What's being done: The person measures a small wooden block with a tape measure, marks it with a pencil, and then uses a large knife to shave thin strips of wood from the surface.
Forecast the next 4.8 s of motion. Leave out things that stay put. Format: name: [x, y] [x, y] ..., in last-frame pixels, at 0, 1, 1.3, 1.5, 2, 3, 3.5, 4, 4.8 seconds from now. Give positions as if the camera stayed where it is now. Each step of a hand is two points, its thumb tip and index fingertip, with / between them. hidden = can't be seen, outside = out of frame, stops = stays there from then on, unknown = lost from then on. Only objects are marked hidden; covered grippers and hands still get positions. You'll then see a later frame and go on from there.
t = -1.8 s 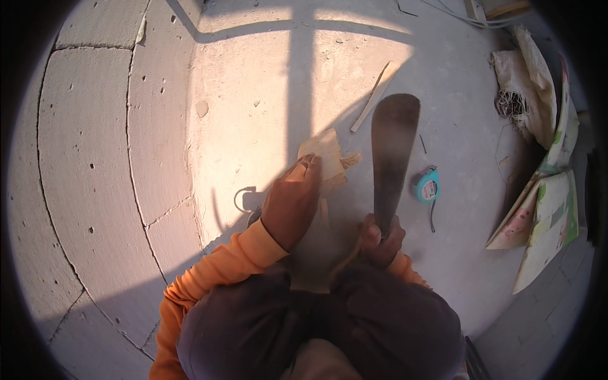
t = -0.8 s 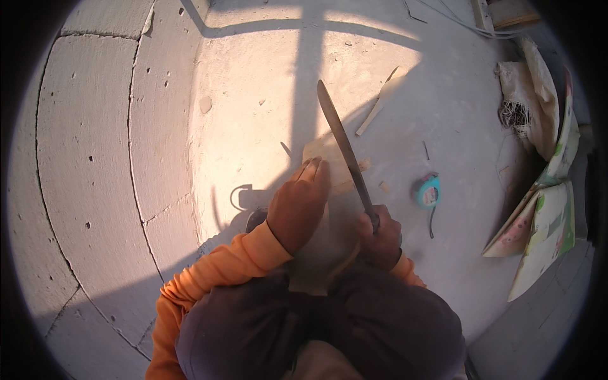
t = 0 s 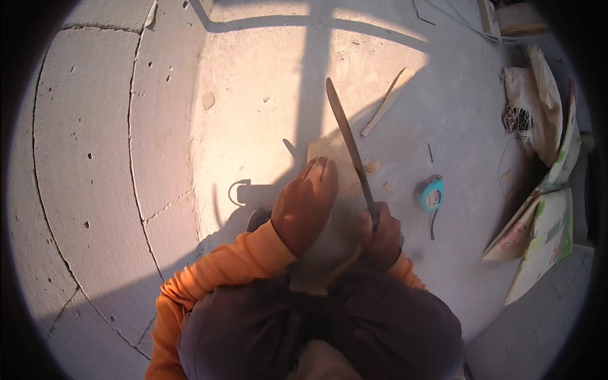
large machete knife: [354, 157] [363, 162] [378, 156] [345, 157] [377, 157] [418, 176] [363, 155] [355, 151] [351, 152]
right hand: [361, 214]/[367, 211] [360, 222]/[366, 219] [361, 222]/[370, 218] [356, 220]/[365, 215] [362, 219]/[370, 216] [368, 221]/[374, 220] [365, 214]/[370, 216] [362, 204]/[367, 207] [356, 202]/[364, 204]

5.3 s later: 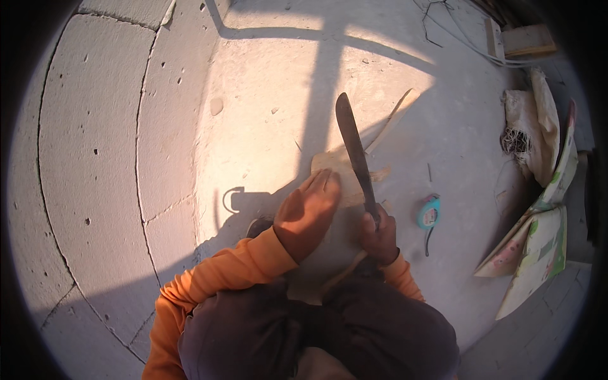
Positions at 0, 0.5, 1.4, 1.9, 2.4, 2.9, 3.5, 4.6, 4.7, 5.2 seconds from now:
large machete knife: [360, 163] [355, 161] [356, 164] [374, 171] [422, 182] [355, 164] [355, 162] [357, 157] [351, 158] [351, 160]

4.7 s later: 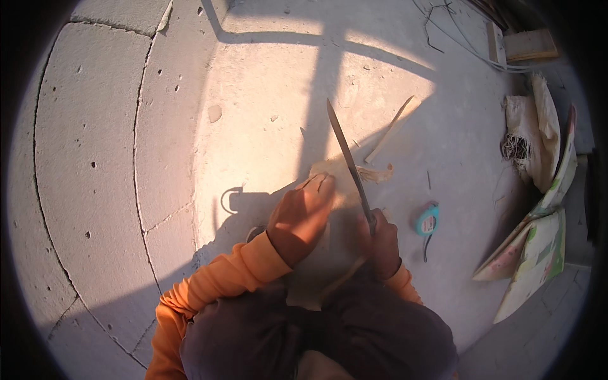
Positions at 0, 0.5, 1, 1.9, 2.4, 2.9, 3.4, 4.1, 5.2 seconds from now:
large machete knife: [351, 167] [352, 169] [356, 164] [353, 167] [390, 166] [419, 184] [379, 183] [351, 174] [357, 161]
flat wooden block: [334, 183] [337, 187] [337, 183] [336, 187] [329, 195] [343, 205] [339, 196] [330, 192] [336, 191]
long thin wood strip: [391, 128] [391, 128] [391, 128] [391, 128] [368, 125] [369, 116] stops
left hand: [320, 206]/[329, 186] [322, 207]/[331, 188] [321, 206]/[331, 184] [319, 208]/[335, 178] [313, 221]/[324, 199] [320, 237]/[331, 222] [335, 217]/[334, 194] [332, 202]/[328, 193] [336, 200]/[333, 187]
right hand: [358, 217]/[365, 222] [357, 220]/[363, 225] [360, 213]/[361, 222] [358, 211]/[360, 217] [384, 209]/[378, 219] [407, 239]/[408, 235] [381, 242]/[388, 234] [375, 238]/[380, 218] [376, 227]/[380, 209]

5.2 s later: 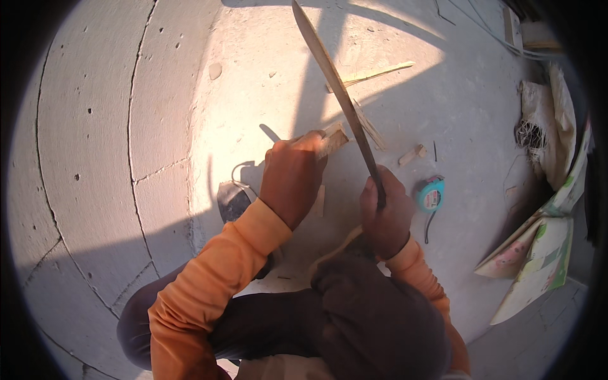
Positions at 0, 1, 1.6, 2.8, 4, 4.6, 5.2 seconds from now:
large machete knife: [350, 111] [342, 107] [376, 112] [341, 128] [340, 127] [340, 125] [355, 118]
flat wooden block: [326, 142] [324, 147] [331, 157] stops
left hand: [325, 153]/[323, 139] [318, 155]/[315, 159] [323, 178]/[329, 147] stops
right hand: [368, 186]/[373, 166] [358, 174]/[358, 144] [377, 193]/[381, 161] [364, 199]/[368, 186] [368, 203]/[371, 195] stops

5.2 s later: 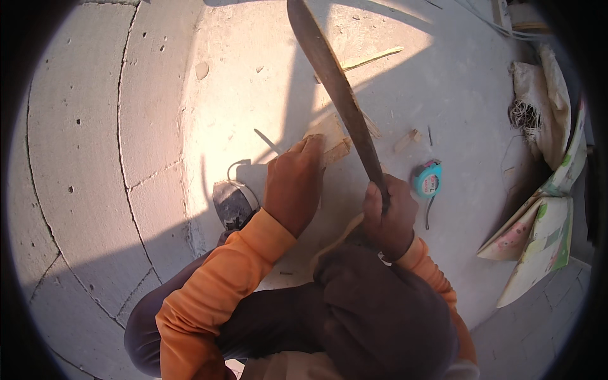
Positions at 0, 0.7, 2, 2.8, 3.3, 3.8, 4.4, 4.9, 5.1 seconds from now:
large machete knife: [347, 106] [335, 117] [337, 118] [340, 129] [381, 125] [365, 130] [380, 126] [351, 134] [344, 132]
left hand: [318, 166]/[321, 137] [319, 166]/[323, 137] [320, 167]/[324, 139] [325, 171]/[326, 150] stops
right hand: [364, 190]/[368, 180] [364, 186]/[365, 179] [365, 189]/[367, 181] [372, 201]/[375, 194] [372, 199]/[376, 189] [372, 201]/[376, 195] [372, 199]/[376, 190] [368, 187]/[371, 185] [370, 189]/[373, 187]

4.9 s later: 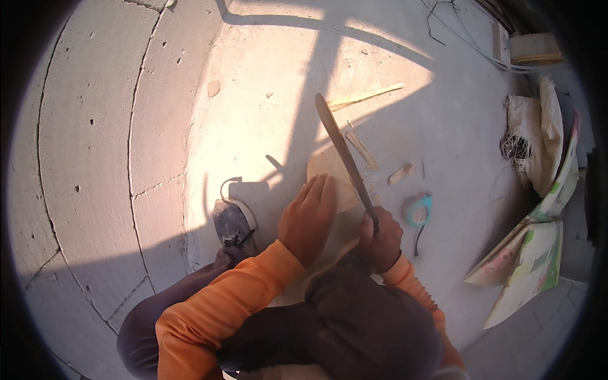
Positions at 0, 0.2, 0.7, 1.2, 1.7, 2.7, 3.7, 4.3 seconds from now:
large machete knife: [350, 165] [343, 164] [354, 160] [332, 150] [332, 162] [357, 160] [366, 168] [392, 174]
flat wooden block: [332, 181] [331, 182] [330, 177] [318, 174] [324, 179] [328, 176] stops
left hand: [325, 199]/[328, 179] [320, 202]/[329, 179] [318, 200]/[325, 176] [313, 191]/[317, 167] [319, 196]/[324, 169] [318, 198]/[323, 175] [321, 202]/[329, 177] [319, 203]/[328, 177]

